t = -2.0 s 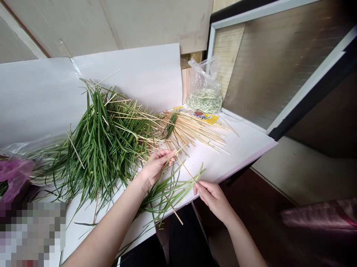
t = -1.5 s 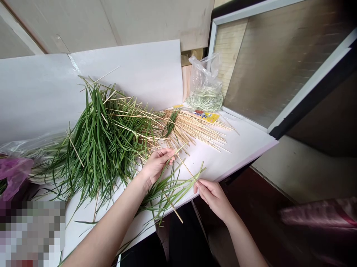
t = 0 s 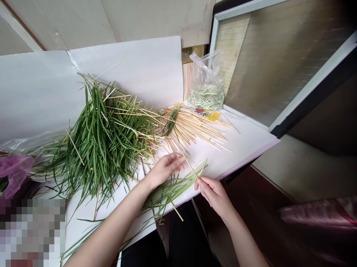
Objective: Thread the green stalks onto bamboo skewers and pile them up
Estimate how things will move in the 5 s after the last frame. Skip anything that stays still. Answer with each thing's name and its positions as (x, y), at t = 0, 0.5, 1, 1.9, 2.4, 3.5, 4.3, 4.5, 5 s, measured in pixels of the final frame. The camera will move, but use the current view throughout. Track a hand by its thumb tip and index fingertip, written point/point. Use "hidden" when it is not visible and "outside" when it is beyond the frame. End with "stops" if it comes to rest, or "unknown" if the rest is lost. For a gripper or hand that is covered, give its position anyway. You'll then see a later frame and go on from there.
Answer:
single green chive stalk: hidden (158, 179) (163, 166) (164, 167) (166, 168) hidden hidden hidden hidden
single green chive stalk: hidden hidden hidden hidden hidden (156, 186) (165, 169) stops
left hand: (187, 161)/(185, 164) (177, 167)/(175, 168) (178, 151)/(177, 152) (179, 152)/(177, 153) (181, 154)/(179, 154) (176, 176)/(174, 177) (180, 151)/(179, 154) stops

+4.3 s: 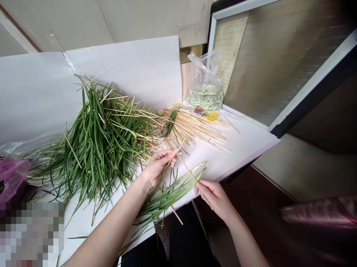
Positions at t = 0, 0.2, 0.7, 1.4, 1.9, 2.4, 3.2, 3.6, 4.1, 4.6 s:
bamboo skewer threaded with green stalks: (194, 177) (194, 177) (194, 177) (196, 178) (196, 177) (202, 178) (231, 128) (209, 145) (196, 140) (202, 139)
left hand: (179, 153)/(179, 155) (178, 152)/(179, 155) (180, 153)/(179, 158) (184, 158)/(181, 158) (184, 164)/(184, 167) (147, 179)/(149, 174) (150, 196)/(152, 194) (156, 184)/(156, 184) (143, 121)/(149, 125) (175, 107)/(179, 113)
right hand: (198, 182)/(199, 196) (198, 182)/(199, 196) (198, 182)/(199, 196) (198, 181)/(199, 196) (198, 181)/(199, 196) (204, 180)/(203, 196) (225, 145)/(221, 153) (206, 157)/(207, 161) (198, 148)/(198, 150) (204, 143)/(201, 149)

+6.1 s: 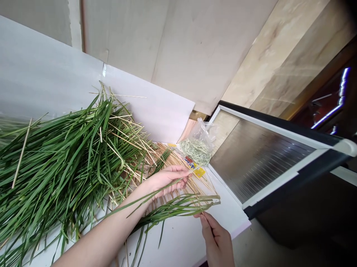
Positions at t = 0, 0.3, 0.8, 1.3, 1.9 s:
bamboo skewer threaded with green stalks: (200, 207) (200, 205) (202, 205) (202, 205) (206, 203)
single green chive stalk: (156, 192) (153, 194) (152, 200) (153, 202) (163, 202)
left hand: (191, 174)/(187, 176) (193, 171)/(191, 175) (197, 173)/(193, 172) (198, 175)/(195, 175) (199, 172)/(196, 171)
right hand: (202, 215)/(193, 216) (201, 215)/(194, 215) (204, 214)/(197, 214) (202, 214)/(195, 215) (205, 211)/(202, 216)

